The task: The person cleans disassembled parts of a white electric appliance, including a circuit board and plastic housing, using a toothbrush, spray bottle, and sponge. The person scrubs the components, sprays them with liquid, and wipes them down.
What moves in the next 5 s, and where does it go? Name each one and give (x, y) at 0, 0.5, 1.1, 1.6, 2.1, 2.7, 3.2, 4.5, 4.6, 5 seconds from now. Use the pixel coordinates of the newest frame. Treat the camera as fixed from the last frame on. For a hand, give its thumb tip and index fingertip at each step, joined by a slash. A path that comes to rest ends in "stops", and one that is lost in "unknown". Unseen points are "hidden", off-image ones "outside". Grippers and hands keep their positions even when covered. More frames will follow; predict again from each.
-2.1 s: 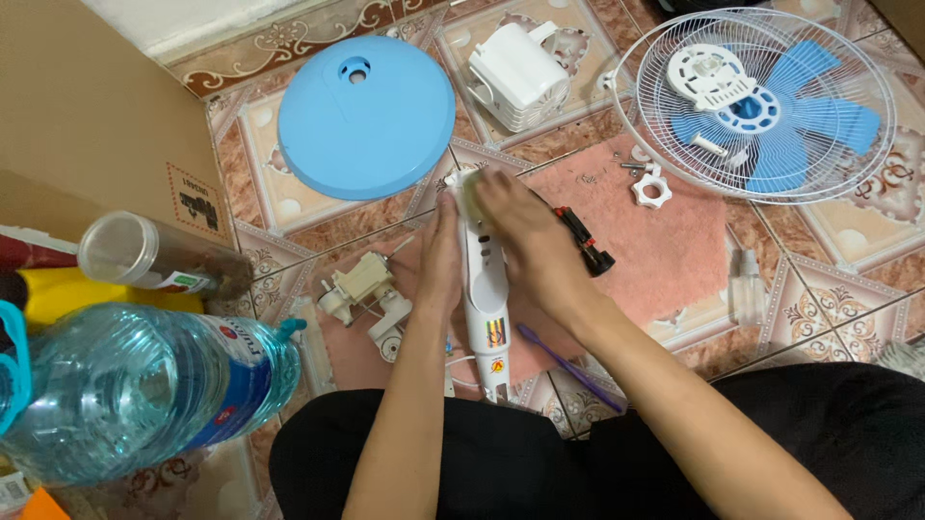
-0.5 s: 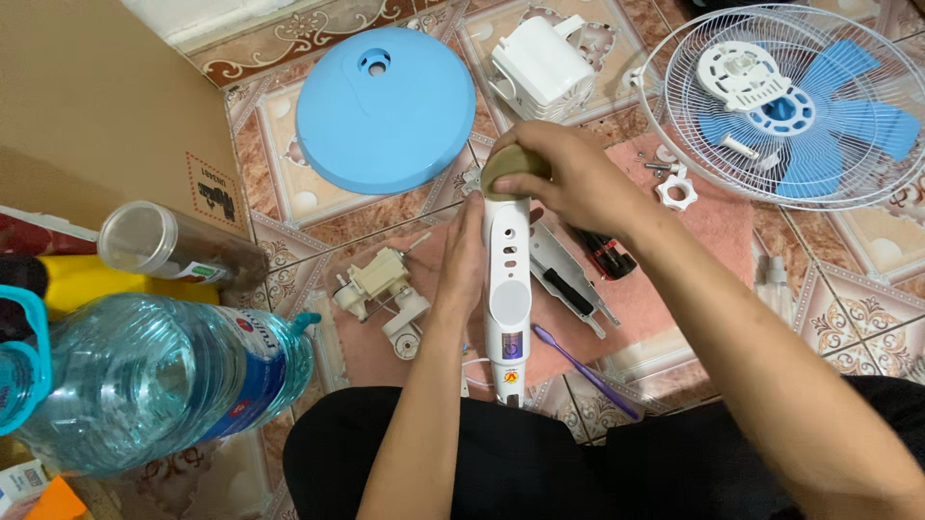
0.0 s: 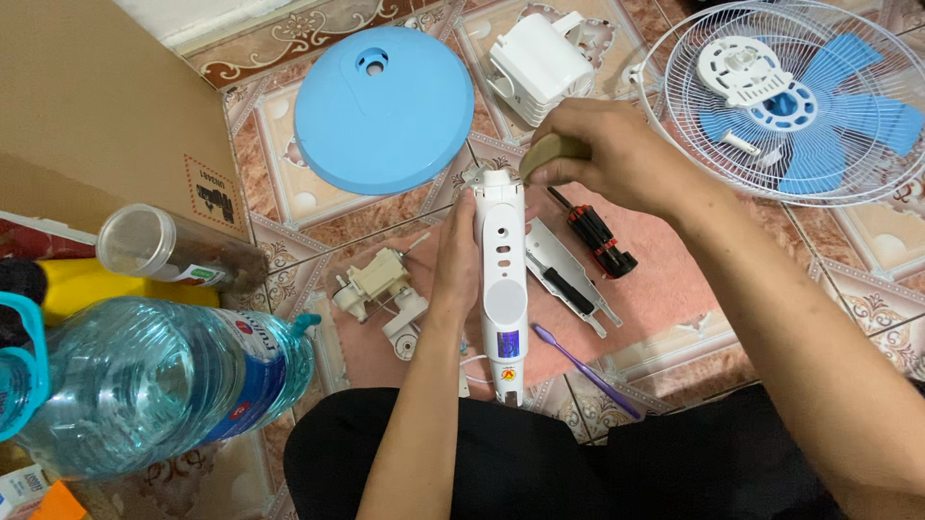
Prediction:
white housing half with control panel and stickers: (503, 289) (500, 290) (473, 284) (471, 284) (472, 280) (483, 263) (468, 233) (479, 273) (488, 273) (488, 273)
round olive-green sponge: (549, 155) (568, 144) (486, 264) (575, 355) (578, 326) (584, 295) (474, 247) (607, 315) (616, 297) (615, 333)
left hand: (467, 195)/(518, 198) (471, 194)/(504, 193) (424, 197)/(460, 172) (423, 195)/(458, 170) (423, 191)/(463, 168) (446, 178)/(451, 202) (435, 175)/(442, 197) (387, 190)/(431, 186) (378, 192)/(428, 170) (485, 230)/(592, 185)
right hand: (537, 181)/(544, 159) (558, 180)/(552, 146) (508, 310)/(473, 266) (587, 389)/(555, 348) (586, 345)/(567, 315) (588, 313)/(576, 284) (490, 299)/(458, 264) (622, 293)/(604, 297) (630, 282)/(622, 289) (612, 292)/(599, 269)

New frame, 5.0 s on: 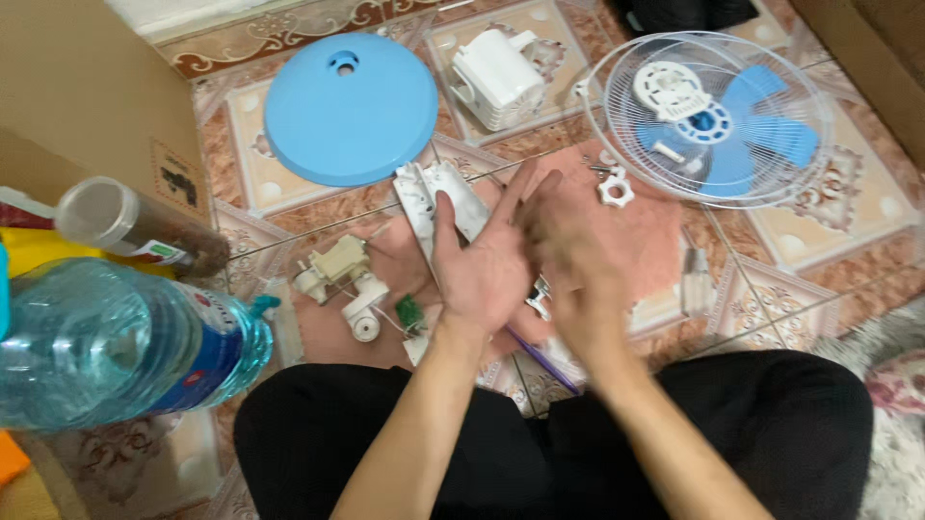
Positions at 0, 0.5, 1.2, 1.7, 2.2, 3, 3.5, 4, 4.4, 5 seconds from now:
round olive-green sponge: (558, 311) (554, 356) (645, 256) stops
small clear spray bottle: (695, 282) (695, 282) (695, 282) (698, 273) (700, 265) (701, 331) (734, 283) (646, 330) (647, 360) (647, 360)
left hand: (437, 200)/(531, 168) (467, 236)/(536, 207) (224, 246)/(233, 238) (251, 226)/(270, 217) (358, 216)/(405, 204) (555, 245)/(632, 236) (585, 273)/(620, 252) (614, 278)/(605, 258) (628, 275)/(622, 232) (619, 303)/(667, 247)
right hand: (542, 251)/(531, 232) (581, 363)/(542, 351) (491, 295)/(486, 279) (638, 240)/(641, 227) (693, 274)/(715, 240) (695, 363)/(703, 309) (731, 298)/(759, 264) (665, 323)/(676, 295) (619, 330)/(603, 296) (682, 285)/(607, 272)

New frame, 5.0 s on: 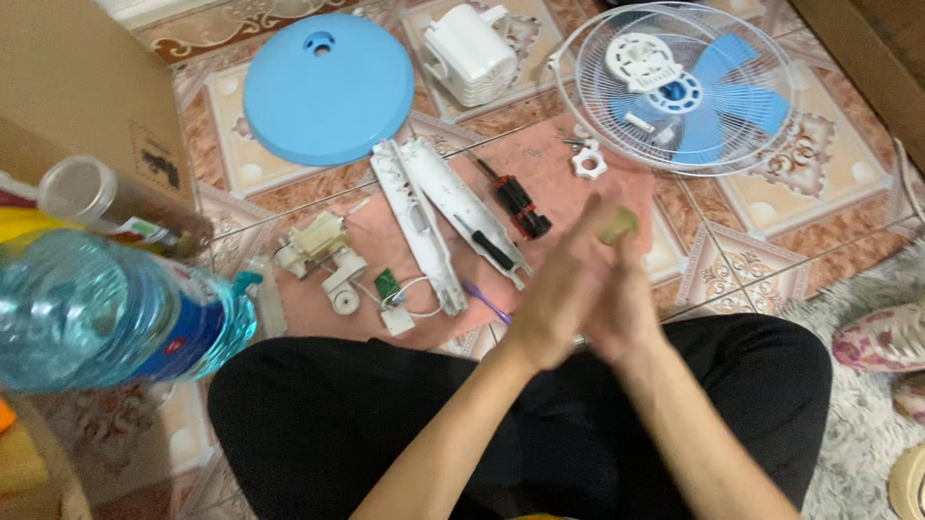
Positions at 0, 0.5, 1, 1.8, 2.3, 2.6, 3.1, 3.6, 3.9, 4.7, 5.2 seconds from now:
white housing half with control panel and stickers: (419, 227) (419, 227) (419, 227) (419, 227) (422, 234) (414, 219) (409, 192) (410, 194) (393, 213) (412, 213) (412, 213)
left hand: (554, 249)/(605, 197) (581, 268)/(637, 255) (551, 242)/(569, 222) (515, 252)/(596, 255) (404, 176)/(404, 211) (438, 212)/(384, 202) (402, 193)/(421, 174) (401, 173)/(414, 170) (390, 175)/(387, 197) (412, 318)/(369, 284) (397, 293)/(369, 262)
right hand: (631, 241)/(568, 235) (601, 228)/(635, 186) (555, 316)/(533, 254) (603, 187)/(605, 146) (577, 205)/(584, 251) (499, 231)/(502, 208) (531, 235)/(534, 223) (496, 253)/(499, 238) (387, 278)/(427, 223) (504, 278)/(505, 260) (520, 276)/(529, 262)

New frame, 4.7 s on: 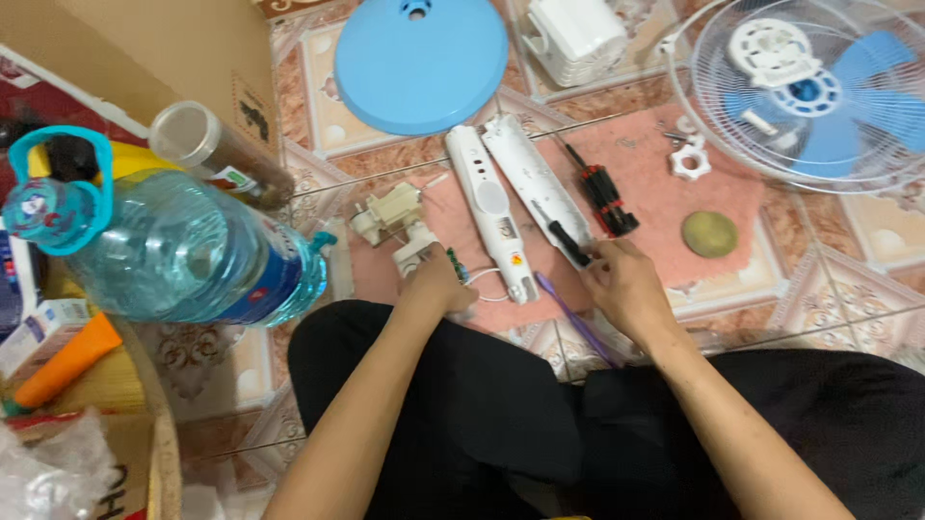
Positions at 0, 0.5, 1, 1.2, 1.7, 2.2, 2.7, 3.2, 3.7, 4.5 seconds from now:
plain white rear housing half: (539, 194) (545, 197) (557, 199) (566, 189) (493, 157) (467, 153) (553, 216) (561, 225) (568, 229) (558, 249)
small clear spray bottle: (694, 345) (694, 345) (694, 345) (694, 345) (694, 345) (694, 345) (694, 345) (694, 345) (694, 345) (665, 353)
small black-handled screwdriver: (565, 241) (565, 241) (565, 241) (565, 241) (565, 241) (546, 241) (608, 214) (693, 177) (708, 173) (714, 190)
left hand: (478, 304)/(437, 263) (468, 277)/(442, 241) (575, 243)/(532, 231) (565, 245)/(523, 221) (474, 139)/(510, 148) (448, 140)/(482, 145) (520, 192)/(574, 206) (536, 185)/(594, 202) (587, 217)/(566, 219) (526, 197)/(600, 198)
right hand: (581, 277)/(584, 257) (597, 277)/(607, 262) (612, 279)/(620, 254) (632, 254)/(633, 248) (600, 246)/(587, 286) (548, 271)/(556, 248) (569, 263)/(572, 243) (672, 210)/(666, 186) (697, 197)/(694, 174) (664, 373)/(654, 350)

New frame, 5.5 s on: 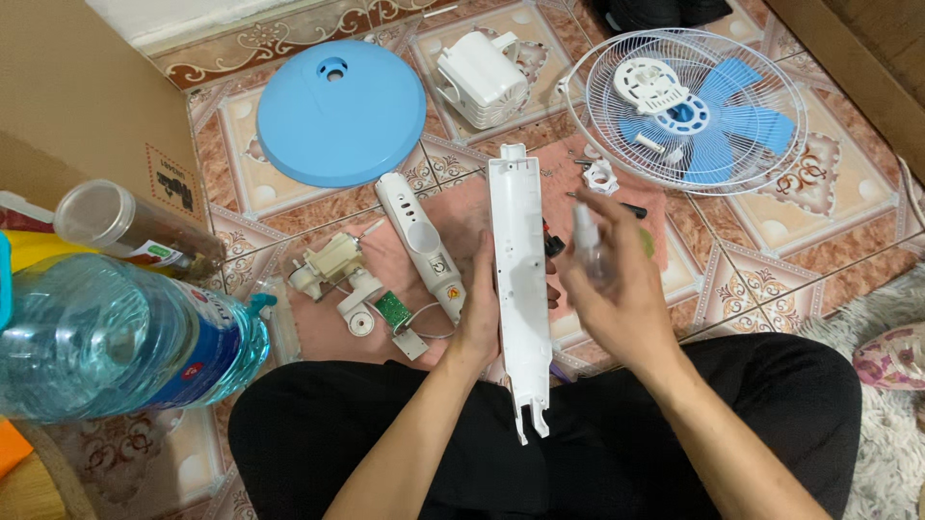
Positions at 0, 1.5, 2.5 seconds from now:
plain white rear housing half: (520, 286) (515, 283) (481, 266)
small clear spray bottle: (590, 248) (564, 259) (605, 383)
left hand: (482, 236)/(554, 267) (478, 240)/(540, 243) (436, 230)/(501, 228)
right hand: (565, 267)/(585, 195) (559, 288)/(553, 217) (591, 402)/(596, 351)

